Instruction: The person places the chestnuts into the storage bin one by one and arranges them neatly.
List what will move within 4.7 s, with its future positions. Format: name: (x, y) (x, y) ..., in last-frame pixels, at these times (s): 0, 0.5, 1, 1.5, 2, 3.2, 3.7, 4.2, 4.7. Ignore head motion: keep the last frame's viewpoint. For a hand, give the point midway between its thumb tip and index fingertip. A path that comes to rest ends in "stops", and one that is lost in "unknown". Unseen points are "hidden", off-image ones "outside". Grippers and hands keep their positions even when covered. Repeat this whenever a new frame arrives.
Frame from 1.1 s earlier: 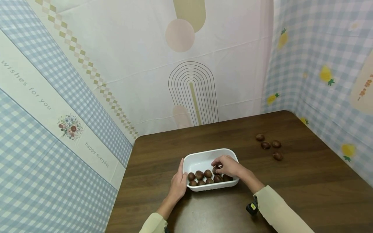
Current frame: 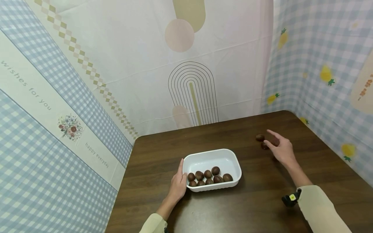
brown chestnut: (278, 157) (278, 157) (279, 155) (278, 156) (277, 159) (237, 150) (225, 157) (223, 163) (224, 169)
right hand: (267, 135) (278, 145) (276, 152) (276, 155) (275, 158) (236, 150) (224, 157) (223, 164) (225, 169)

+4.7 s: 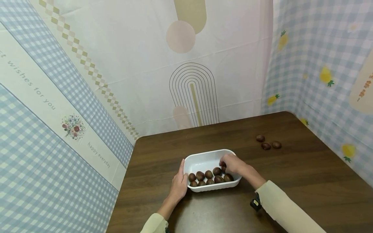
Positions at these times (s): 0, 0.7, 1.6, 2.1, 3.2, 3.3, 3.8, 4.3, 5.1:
brown chestnut: (276, 145) (276, 145) (276, 145) (276, 144) (277, 145) (277, 146) (266, 148) (238, 148) (211, 160)
right hand: (225, 169) (235, 147) (283, 134) (279, 140) (277, 143) (277, 144) (265, 147) (238, 148) (211, 160)

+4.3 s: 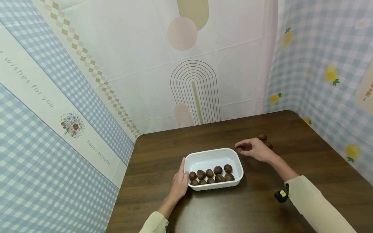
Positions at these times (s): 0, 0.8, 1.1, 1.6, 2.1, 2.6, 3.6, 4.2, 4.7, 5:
brown chestnut: (240, 149) (212, 161) (206, 163) (198, 166) (193, 168) stops
right hand: (239, 149) (212, 160) (205, 163) (198, 165) (193, 167) (192, 167) (238, 132) (267, 140) (267, 144) (268, 146)

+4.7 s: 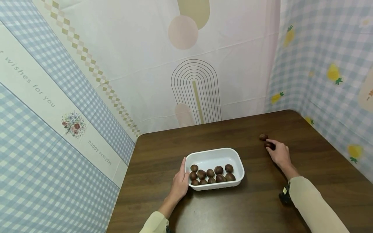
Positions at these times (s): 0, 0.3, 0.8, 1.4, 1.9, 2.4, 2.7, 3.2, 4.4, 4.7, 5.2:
brown chestnut: (269, 145) (268, 146) (268, 148) (252, 150) (238, 145) (224, 145) (217, 149) (208, 158) (203, 166) stops
right hand: (268, 143) (268, 145) (268, 148) (252, 149) (238, 145) (224, 145) (217, 148) (208, 158) (207, 166) (207, 161) (228, 141)

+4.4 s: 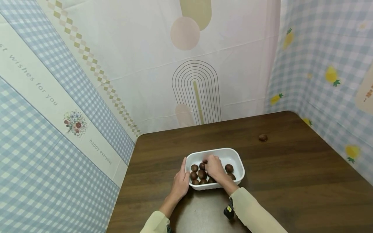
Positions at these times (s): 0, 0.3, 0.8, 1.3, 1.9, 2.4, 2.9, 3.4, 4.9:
brown chestnut: (263, 137) (263, 137) (263, 137) (263, 137) (263, 137) (262, 138) (261, 141) (256, 137) (219, 155)
right hand: (207, 166) (207, 161) (228, 141) (256, 135) (264, 136) (262, 138) (261, 141) (256, 136) (219, 155)

